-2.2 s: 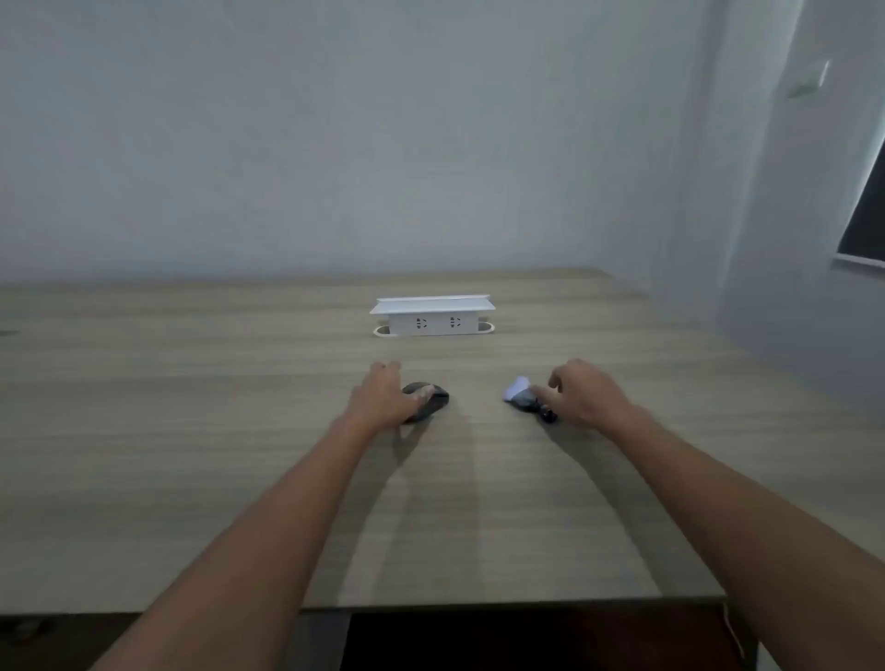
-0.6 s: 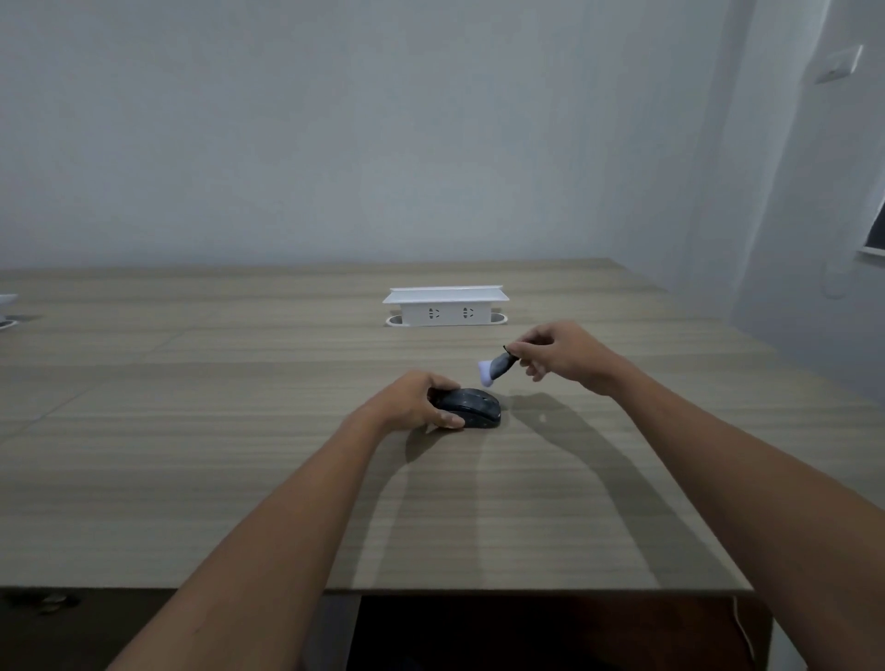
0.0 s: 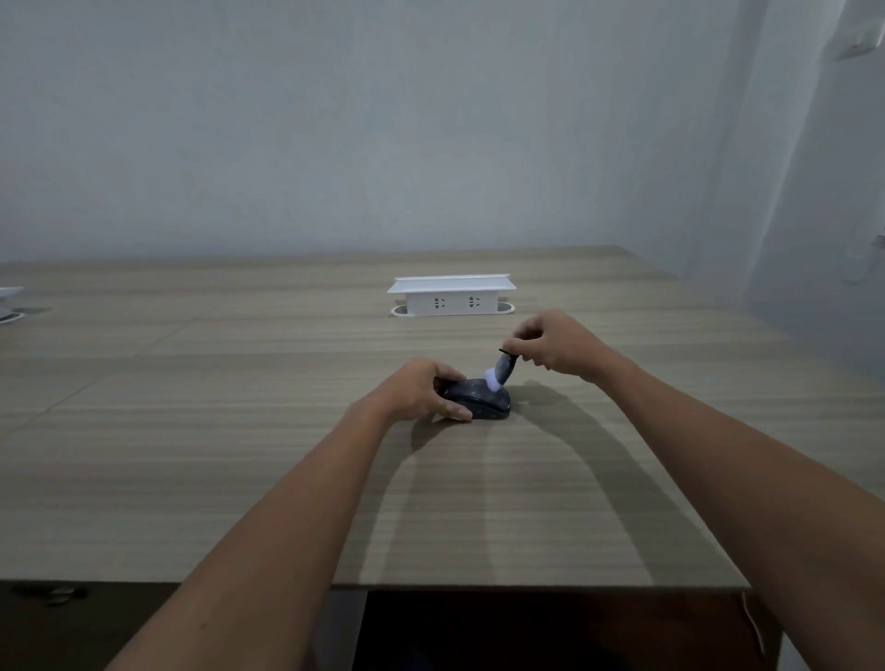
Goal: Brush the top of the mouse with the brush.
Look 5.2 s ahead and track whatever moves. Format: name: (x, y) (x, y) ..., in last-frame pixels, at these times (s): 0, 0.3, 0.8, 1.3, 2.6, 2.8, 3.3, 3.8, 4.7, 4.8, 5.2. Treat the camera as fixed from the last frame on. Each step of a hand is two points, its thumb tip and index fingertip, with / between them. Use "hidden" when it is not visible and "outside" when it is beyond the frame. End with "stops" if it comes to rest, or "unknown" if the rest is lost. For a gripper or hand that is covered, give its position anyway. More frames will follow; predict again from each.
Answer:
black brush with pale bristles: (503, 367) (499, 364) (518, 373) (488, 363) (494, 375) (514, 380) (518, 378) (512, 371) (502, 366) (513, 371) (523, 371)
right hand: (507, 346)/(514, 359) (502, 344)/(510, 356) (510, 352)/(513, 361) (493, 343)/(496, 353) (496, 355)/(498, 362) (511, 360)/(510, 366) (517, 363)/(515, 370) (519, 354)/(518, 363) (507, 347)/(506, 353) (514, 355)/(512, 363) (508, 352)/(513, 358)

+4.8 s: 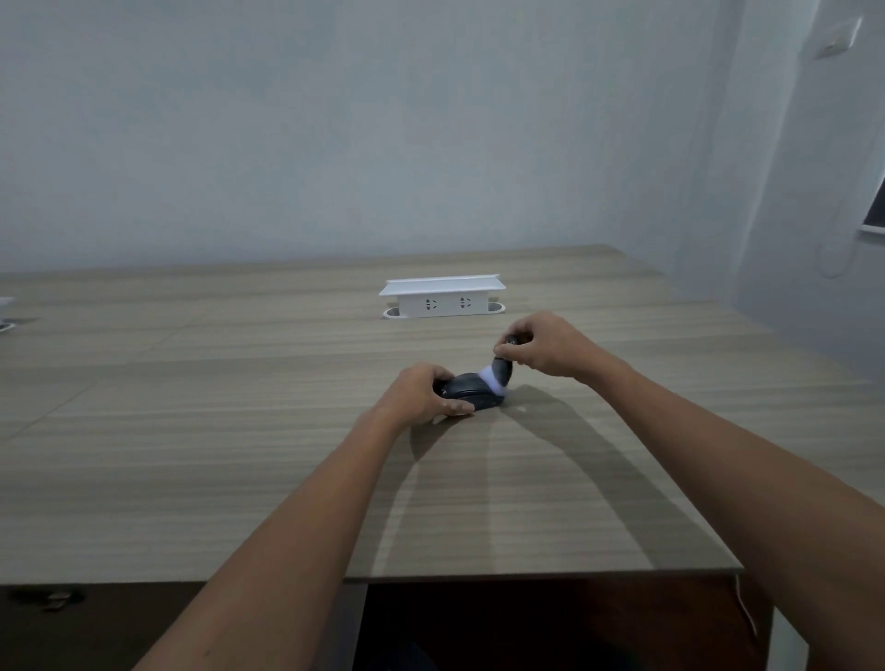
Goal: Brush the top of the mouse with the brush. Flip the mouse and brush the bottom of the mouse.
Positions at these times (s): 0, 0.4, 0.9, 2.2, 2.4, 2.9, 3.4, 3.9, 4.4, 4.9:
black computer mouse: (470, 390) (472, 390) (472, 392) (479, 404) (478, 405) (481, 406) (488, 405) stops
black brush with pale bristles: (502, 368) (512, 368) (492, 363) (490, 363) (502, 356) (509, 371) (499, 361) (535, 372) (496, 377) (539, 376)
left hand: (472, 408)/(460, 393) (471, 409)/(461, 391) (471, 409)/(460, 394) (437, 391)/(445, 378) (446, 404)/(454, 366) (474, 426)/(478, 380) (482, 421)/(476, 393) (489, 422)/(476, 404) stops
right hand: (503, 352)/(501, 360) (497, 349)/(502, 355) (494, 343)/(497, 353) (496, 352)/(496, 357) (509, 340)/(508, 348) (512, 348)/(516, 360) (503, 342)/(506, 352) (524, 351)/(529, 360) (495, 356)/(494, 362) (533, 355)/(532, 366)

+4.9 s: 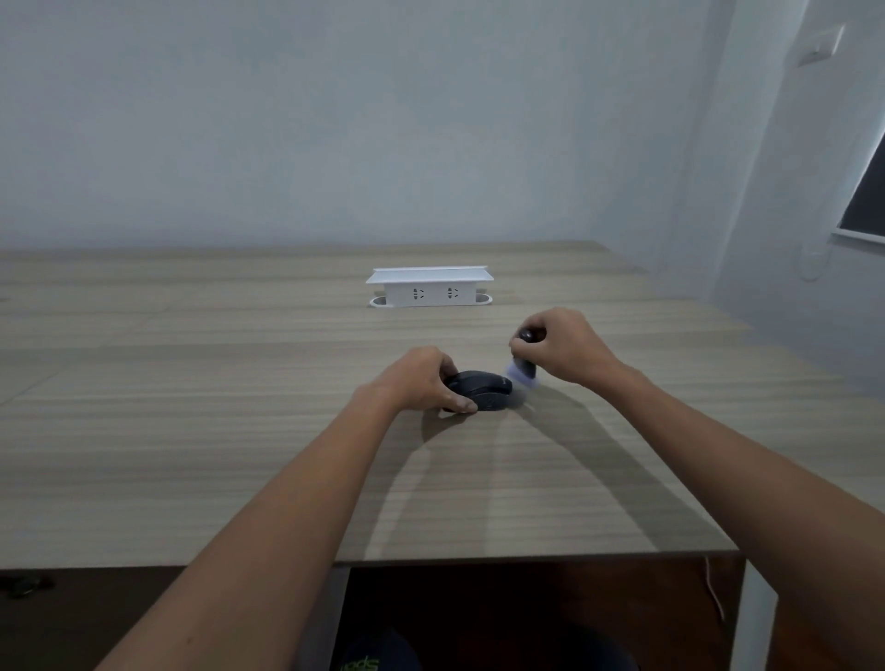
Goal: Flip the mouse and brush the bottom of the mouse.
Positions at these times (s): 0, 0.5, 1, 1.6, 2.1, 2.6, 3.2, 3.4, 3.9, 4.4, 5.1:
black computer mouse: (478, 390) (476, 390) (475, 387) (464, 390) (464, 385) (459, 387) (456, 385) (464, 383) (458, 386) stops
black brush with pale bristles: (524, 365) (507, 366) (496, 355) (504, 366) (517, 371) (498, 388) (486, 387) (517, 367) (492, 376) (485, 385) (487, 382)
left hand: (475, 407)/(456, 389) (476, 409)/(453, 391) (481, 407)/(449, 390) (456, 373)/(467, 371) (456, 371)/(463, 364) stops
right hand: (518, 344)/(517, 355) (509, 346)/(509, 354) (503, 340)/(499, 347) (514, 351)/(510, 357) (523, 358)/(522, 364) (503, 374)/(500, 375) (488, 372)/(485, 374) (508, 357)/(507, 360) (492, 358)/(490, 361) (484, 366)/(485, 371) (486, 364)/(488, 370)

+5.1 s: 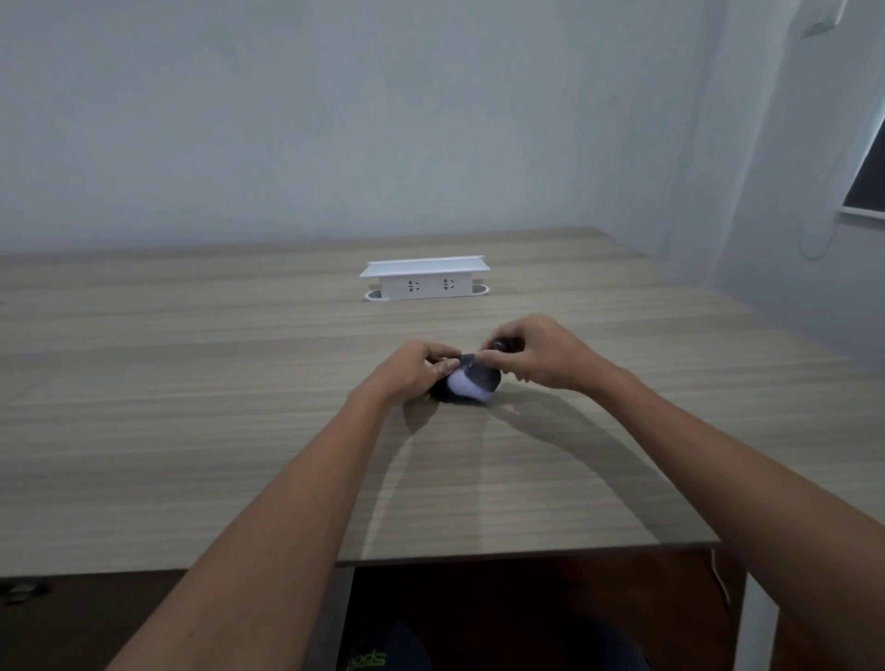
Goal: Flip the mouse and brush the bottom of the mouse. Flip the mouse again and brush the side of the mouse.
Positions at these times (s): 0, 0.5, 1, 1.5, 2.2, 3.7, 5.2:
black computer mouse: (451, 379) (461, 377) (460, 380) (462, 379) (467, 381) stops
black brush with pale bristles: (483, 375) (523, 354) (499, 361) (500, 376) (509, 360) (530, 372) (529, 373)
left hand: (453, 363)/(459, 355) (454, 362)/(459, 354) (448, 356)/(450, 357) (451, 405)/(475, 356) (456, 400)/(467, 356) (457, 397)/(462, 359) (461, 394)/(458, 361)
right hand: (481, 356)/(483, 362) (521, 341)/(519, 348) (509, 338)/(512, 355) (504, 353)/(507, 363) (507, 341)/(507, 347) (526, 352)/(524, 357) (526, 355)/(523, 363)

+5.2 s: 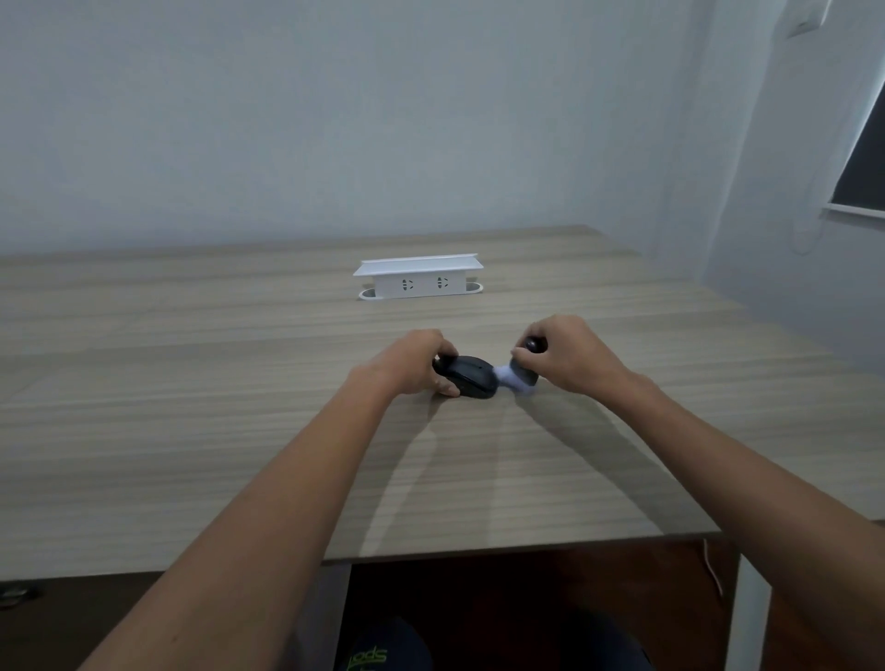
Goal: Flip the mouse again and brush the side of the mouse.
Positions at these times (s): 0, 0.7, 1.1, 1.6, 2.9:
black computer mouse: (467, 375) (459, 377) stops
black brush with pale bristles: (524, 369) (495, 383) (505, 371) (479, 381) (500, 363)
left hand: (457, 391)/(453, 359) (457, 360)/(464, 359) stops
right hand: (521, 351)/(518, 360) (499, 367)/(497, 371) (502, 354)/(502, 359) (480, 362)/(480, 365) (505, 342)/(505, 349)

